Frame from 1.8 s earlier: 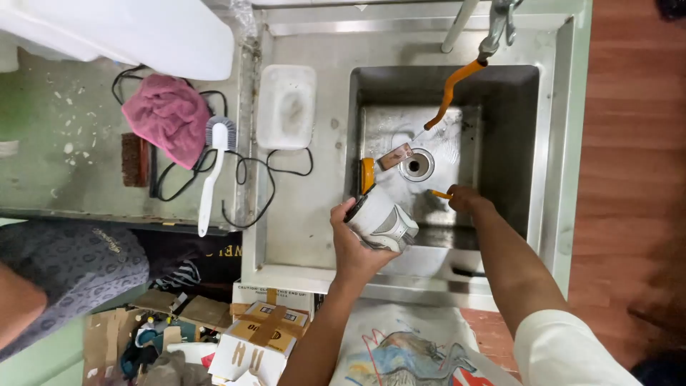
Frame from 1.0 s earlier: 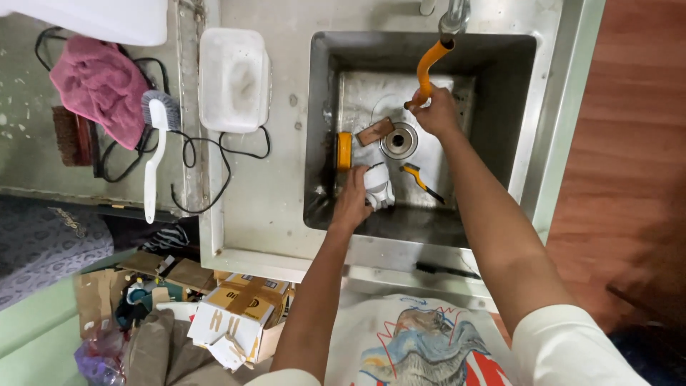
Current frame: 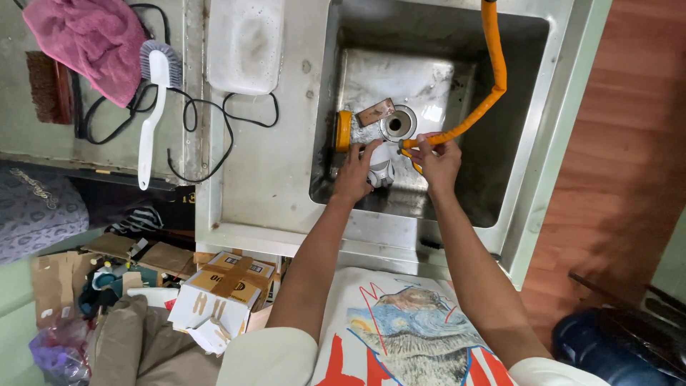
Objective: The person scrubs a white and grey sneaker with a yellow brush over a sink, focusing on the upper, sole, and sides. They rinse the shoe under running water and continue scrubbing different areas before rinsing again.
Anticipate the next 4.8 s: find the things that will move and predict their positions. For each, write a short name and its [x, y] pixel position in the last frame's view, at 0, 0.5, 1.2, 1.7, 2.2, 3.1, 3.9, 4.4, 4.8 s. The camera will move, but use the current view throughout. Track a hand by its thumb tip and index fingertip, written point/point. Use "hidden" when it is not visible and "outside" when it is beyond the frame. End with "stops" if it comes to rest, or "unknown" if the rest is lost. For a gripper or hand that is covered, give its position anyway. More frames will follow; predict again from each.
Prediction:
white and grey sneaker: [376, 161] [375, 157] [385, 155] [376, 149] [338, 145] [237, 221] [238, 216] [227, 212] [229, 220]
yellow brush with black grip: [418, 167] [418, 167] [418, 167] [418, 167] [418, 167] [412, 166] [410, 124] [410, 118] [413, 103]
orange faucet hose: [498, 88] [489, 91] [436, 46] stops
left hand: [368, 187]/[379, 140] [369, 183]/[379, 136] [343, 141]/[312, 128] [354, 189]/[306, 138] [304, 175]/[275, 160] [237, 248]/[193, 248] [224, 238]/[189, 233] [190, 236]/[163, 264] [204, 259]/[176, 266]
right hand: [421, 136]/[424, 136] [410, 136]/[414, 137] [452, 121]/[437, 121] [452, 130]/[425, 119] [419, 155]/[429, 139] [412, 185]/[416, 164] [414, 132]/[413, 125] [419, 126]/[416, 117] [410, 118]/[405, 109]

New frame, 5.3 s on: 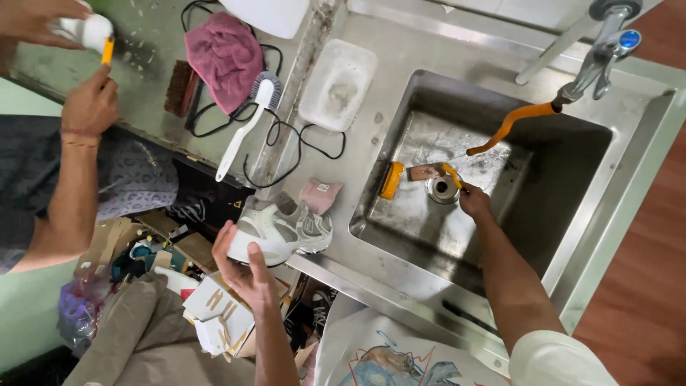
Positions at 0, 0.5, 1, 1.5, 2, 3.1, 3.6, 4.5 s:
white and grey sneaker: [281, 228] [265, 237] [262, 248] [278, 244] [293, 262] [300, 266] [293, 263] [310, 265]
yellow brush with black grip: [458, 181] [352, 162] [309, 112] [323, 159] [344, 311] [327, 306] [324, 296] [316, 307]
left hand: [252, 242]/[229, 229] [291, 285]/[259, 234] [276, 290]/[264, 254] [300, 284]/[277, 225] [312, 304]/[296, 249] [314, 310]/[290, 261] [298, 307]/[277, 254] [324, 309]/[312, 261]
right hand: [465, 188]/[465, 180] [402, 162]/[403, 139] [359, 113]/[360, 99] [390, 156]/[389, 146] [361, 297]/[365, 312] [341, 289]/[350, 310] [335, 284]/[343, 303] [347, 288]/[352, 310]

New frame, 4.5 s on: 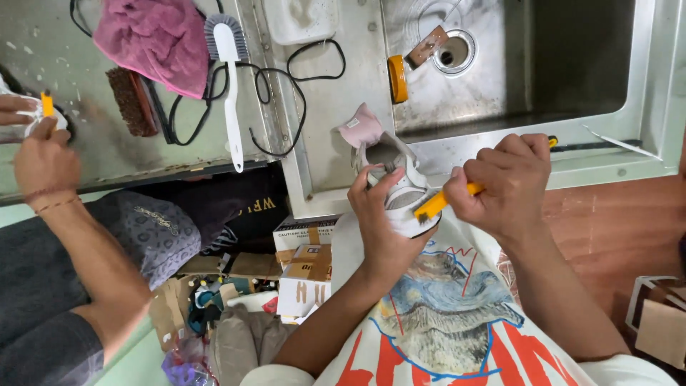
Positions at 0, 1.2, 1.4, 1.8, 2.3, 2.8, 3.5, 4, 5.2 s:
white and grey sneaker: [394, 182] [384, 188] [371, 187] [359, 199] [359, 196] [367, 186] [366, 188] [362, 181] [350, 189]
yellow brush with black grip: [469, 190] [456, 177] [425, 200] [417, 201] [411, 198] [403, 217] [418, 184] [392, 225] [434, 166]
left hand: [434, 219]/[399, 172] [423, 221]/[371, 187] [409, 231]/[350, 194] [373, 231]/[323, 217] [374, 225]/[318, 220] [381, 215]/[332, 214] [389, 221]/[336, 216] [380, 234]/[337, 215] [356, 229]/[305, 209]
right hand: [452, 176]/[469, 197] [433, 172]/[453, 190] [409, 186]/[430, 207] [401, 189]/[417, 209] [393, 191]/[411, 210] [387, 193]/[411, 215] [397, 178]/[415, 199] [380, 201]/[404, 221] [440, 156]/[442, 171]

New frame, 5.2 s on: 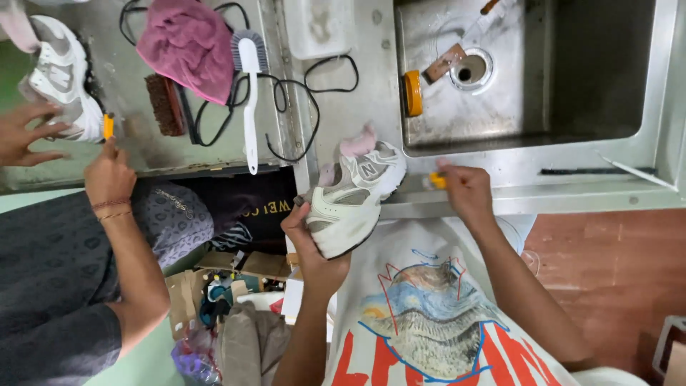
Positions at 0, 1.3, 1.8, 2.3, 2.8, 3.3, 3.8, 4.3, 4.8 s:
white and grey sneaker: [352, 195] [438, 137] [436, 150] [439, 164] [374, 214] [375, 210] [383, 205] [382, 205] [380, 211]
yellow brush with black grip: [439, 179] [566, 117] [552, 140] [541, 157] [532, 170] [448, 190] [416, 226] [412, 216] [418, 195]
left hand: [355, 233]/[308, 211] [369, 165]/[328, 153] [331, 154]/[322, 143] [408, 227]/[347, 153] [375, 216]/[356, 183] [366, 210]/[370, 198] [346, 188]/[370, 193] [339, 186]/[369, 197] [339, 181]/[365, 195]
right hand: [445, 170]/[446, 185] [556, 136]/[526, 77] [519, 173]/[494, 120] [494, 176]/[489, 142] [521, 176]/[528, 169] [435, 187]/[441, 196] [393, 231]/[401, 222] [389, 223]/[400, 215] [397, 208]/[406, 200]

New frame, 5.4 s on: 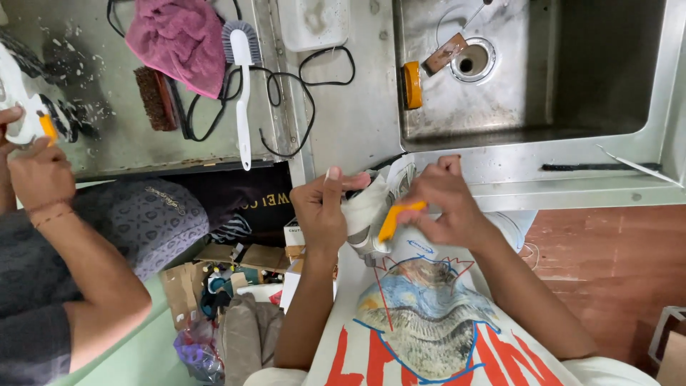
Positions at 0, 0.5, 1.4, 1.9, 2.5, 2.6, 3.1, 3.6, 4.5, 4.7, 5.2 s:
white and grey sneaker: [375, 208] [377, 207] [376, 214] [376, 220] [365, 221] [361, 219] [360, 224] [364, 225] [370, 220] [369, 221] [361, 213]
yellow brush with black grip: [413, 206] [424, 180] [413, 199] [415, 197] [402, 192] [385, 211] [403, 195] [392, 191] [407, 180] [402, 187] [394, 197]
left hand: [337, 164]/[366, 180] [333, 163]/[371, 178] [292, 211]/[353, 215] [297, 216]/[348, 225] [290, 208]/[331, 224] [287, 209]/[328, 225] [288, 210]/[326, 227] [292, 214]/[332, 230] [269, 228]/[340, 218] [269, 225]/[341, 215] [261, 218]/[323, 225]
right hand: [394, 212]/[404, 201] [402, 194]/[410, 184] [397, 204]/[400, 201] [392, 206]/[398, 200] [380, 204]/[388, 195] [368, 217]/[377, 208] [377, 201]/[384, 195] [368, 207]/[376, 200] [379, 199]/[387, 188] [375, 208]/[382, 198] [371, 207]/[379, 203]

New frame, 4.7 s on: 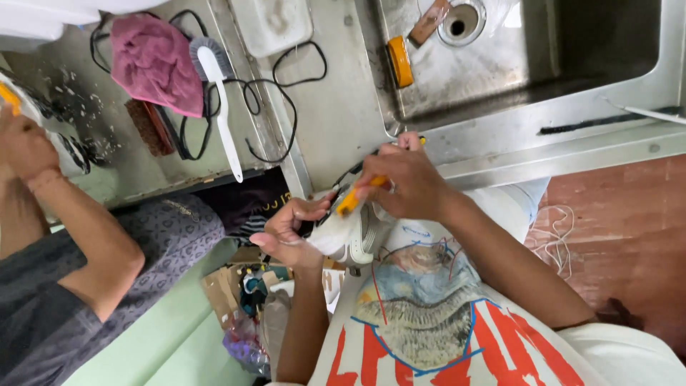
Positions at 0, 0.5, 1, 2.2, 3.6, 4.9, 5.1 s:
white and grey sneaker: [349, 220] [346, 211] [342, 215] [346, 221] [362, 206] [350, 193] [355, 194]
yellow brush with black grip: [375, 182] [374, 191] [379, 188] [383, 188] [455, 120] [398, 145] [417, 127]
left hand: [249, 239]/[324, 217] [247, 231]/[311, 228] [246, 234]/[306, 233] [268, 240]/[311, 247] [322, 183]/[333, 208] [336, 186]/[330, 166] [328, 191]/[331, 178]
right hand: [349, 208]/[358, 196] [351, 205]/[361, 199] [355, 204]/[363, 195] [366, 199]/[377, 188] [431, 126]/[433, 115] [381, 150]/[385, 143] [395, 138]/[400, 130]

